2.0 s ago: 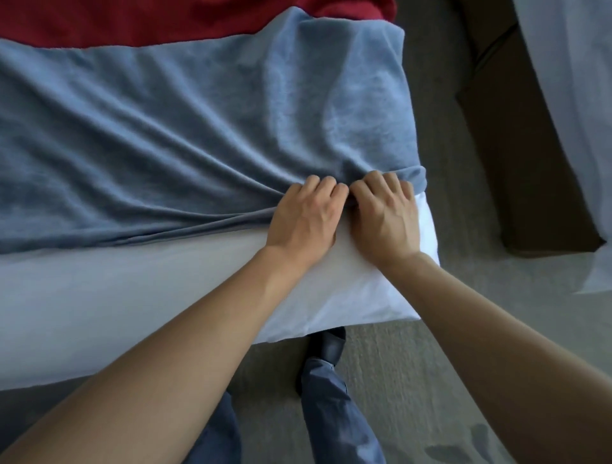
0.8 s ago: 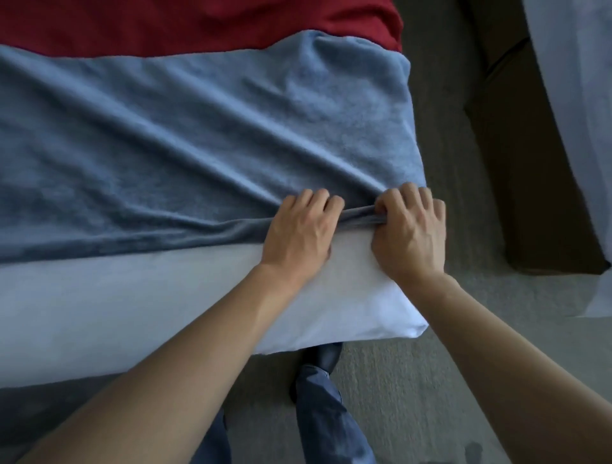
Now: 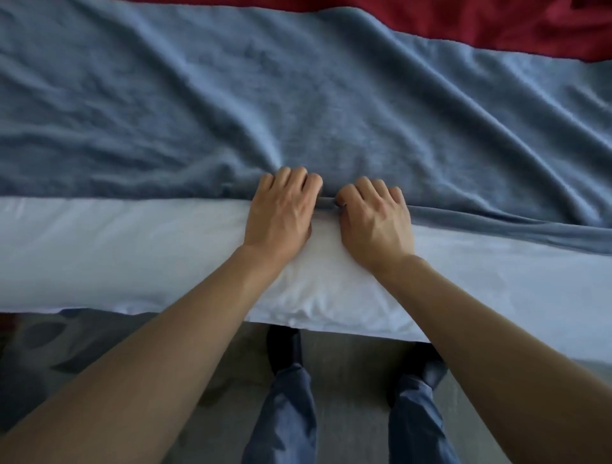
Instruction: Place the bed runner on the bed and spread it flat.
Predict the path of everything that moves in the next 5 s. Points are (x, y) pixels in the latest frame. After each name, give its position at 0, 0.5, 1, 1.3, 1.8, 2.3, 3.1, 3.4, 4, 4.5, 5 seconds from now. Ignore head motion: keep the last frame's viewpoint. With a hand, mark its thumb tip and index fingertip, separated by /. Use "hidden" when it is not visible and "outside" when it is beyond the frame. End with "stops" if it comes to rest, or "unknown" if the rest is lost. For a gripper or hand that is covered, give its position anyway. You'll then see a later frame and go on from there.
grey-blue bed runner with red stripe: (306, 105) (284, 95) (203, 85) (107, 78) (27, 83) (54, 79) (23, 67) (59, 64) (21, 54) (47, 59) (170, 84)
left hand: (295, 202)/(306, 196) (256, 199)/(265, 198) (136, 195)/(142, 192) (37, 184)/(41, 183) outside outside outside (8, 186)/(0, 183) outside outside (111, 202)/(122, 198)
right hand: (353, 204)/(350, 206) (311, 208)/(304, 207) (184, 203)/(173, 197) (78, 186)/(67, 180) (4, 187)/outside (20, 196)/(5, 196) (3, 183)/outside (41, 186)/(22, 186) outside (53, 193)/(36, 178) (193, 209)/(182, 200)

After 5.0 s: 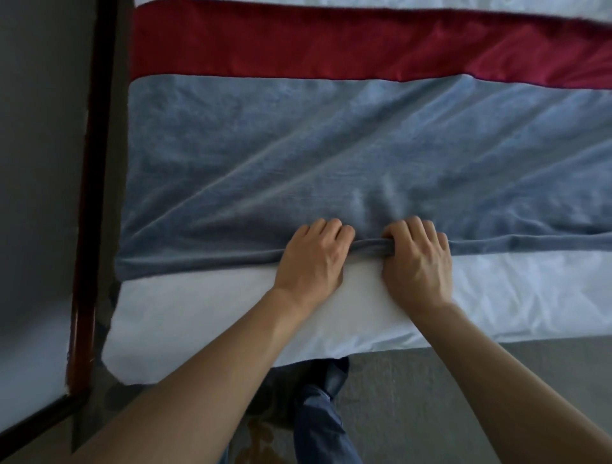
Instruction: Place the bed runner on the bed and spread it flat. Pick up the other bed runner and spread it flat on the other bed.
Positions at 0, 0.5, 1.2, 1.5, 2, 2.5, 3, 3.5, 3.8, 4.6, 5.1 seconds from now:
grey-blue bed runner with red stripe: (392, 139) (410, 143) (437, 127) (494, 146) (563, 143) outside outside outside outside outside outside
left hand: (327, 253)/(339, 248) (359, 271)/(364, 271) (446, 247)/(461, 242) (502, 275)/(514, 266) (580, 263)/(595, 255) outside outside outside outside outside outside
right hand: (404, 249)/(396, 242) (406, 269)/(397, 268) (534, 254)/(530, 232) (558, 265)/(547, 258) outside outside outside outside outside outside outside

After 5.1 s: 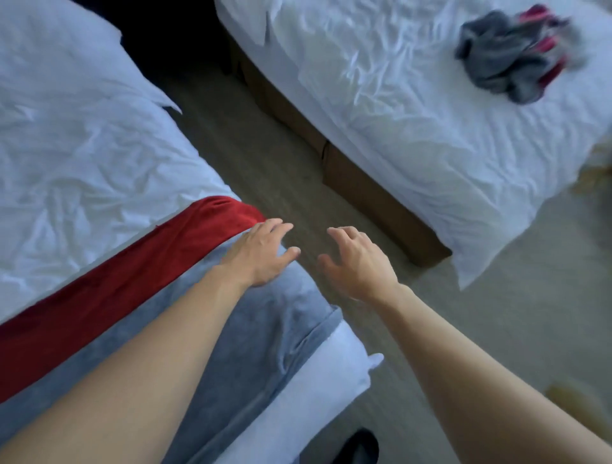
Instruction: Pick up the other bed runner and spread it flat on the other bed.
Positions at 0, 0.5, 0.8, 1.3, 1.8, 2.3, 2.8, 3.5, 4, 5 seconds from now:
left hand: (295, 247)/(288, 223) (278, 98)/(248, 5) unknown
right hand: (321, 254)/(330, 228) (363, 45)/outside unknown

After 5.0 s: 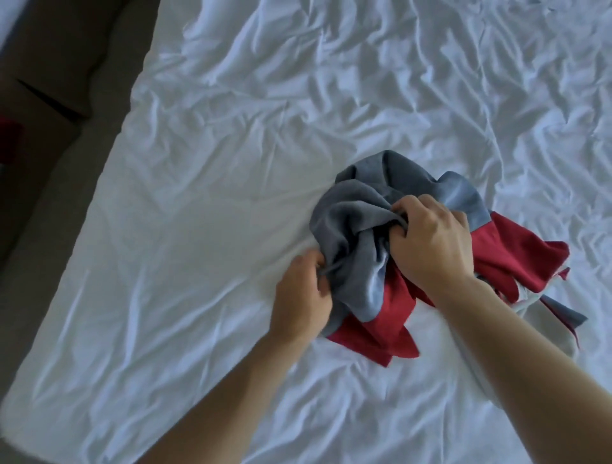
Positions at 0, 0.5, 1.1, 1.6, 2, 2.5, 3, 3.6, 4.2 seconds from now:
grey-blue bed runner with red stripe: (421, 263) (401, 243) (339, 246) (331, 243) (334, 253) (346, 251) (314, 240) (278, 233) (241, 227)
left hand: (319, 275)/(322, 269) (236, 225)/(217, 213) (129, 243)/(132, 225) (192, 220)/(175, 232) (185, 216)/(172, 229) (187, 220)/(183, 229) (104, 185)/(108, 187) (108, 197)/(89, 212) (66, 194)/(52, 209)
right hand: (404, 225)/(397, 214) (302, 244)/(308, 222) (219, 156)/(227, 136) (267, 116)/(262, 111) (201, 151)/(197, 131) (248, 175)/(242, 166) (183, 126)/(182, 117) (149, 153)/(158, 161) (85, 135)/(90, 137)

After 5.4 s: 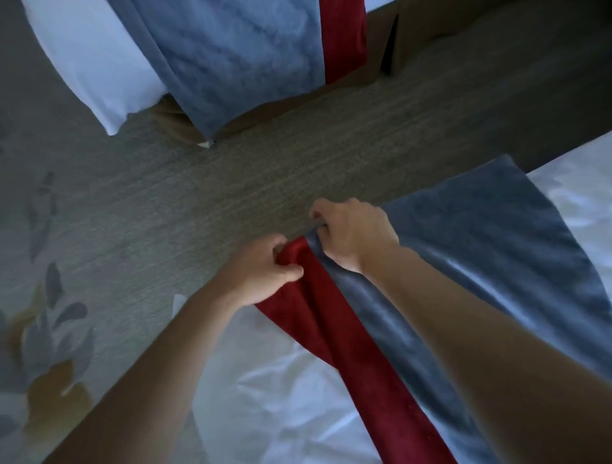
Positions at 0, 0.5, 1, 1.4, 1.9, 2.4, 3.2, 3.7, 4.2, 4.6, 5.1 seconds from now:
grey-blue bed runner with red stripe: (449, 325) (472, 373) (508, 438) (508, 438) outside outside outside outside outside outside outside
left hand: (298, 268)/(293, 264) (324, 267)/(325, 237) outside outside outside outside outside outside outside outside outside
right hand: (324, 222)/(313, 215) (400, 280)/(394, 266) outside outside outside outside outside outside outside outside outside

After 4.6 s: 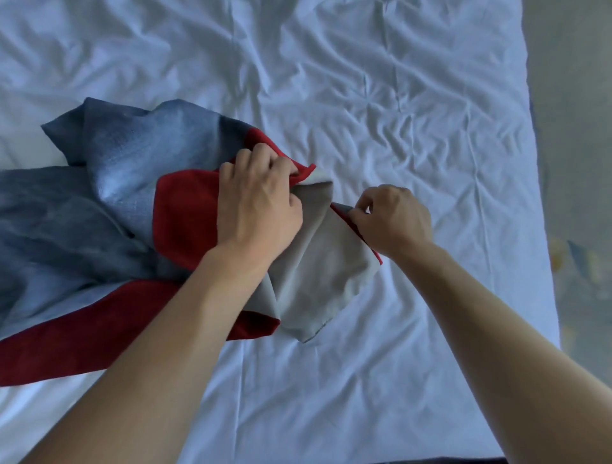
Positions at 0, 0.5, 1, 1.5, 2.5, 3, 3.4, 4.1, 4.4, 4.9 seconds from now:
grey-blue bed runner with red stripe: (143, 230) (161, 235) (171, 228) (187, 221) (309, 182) (346, 138) (416, 99) (343, 192) (307, 198) (289, 206)
left hand: (280, 191)/(283, 177) (338, 219)/(349, 210) (372, 240)/(378, 217) (388, 233)/(399, 208) (476, 156)/(482, 156) (505, 97)/(508, 97) outside/(599, 40) (477, 214)/(479, 202) (350, 198)/(356, 169) (373, 182)/(353, 184)
right hand: (353, 201)/(362, 214) (363, 256)/(376, 258) (425, 223)/(428, 229) (449, 225)/(452, 228) (521, 172)/(515, 170) (548, 119)/(540, 116) outside (547, 225)/(547, 210) (495, 175)/(506, 149) (486, 191)/(491, 194)

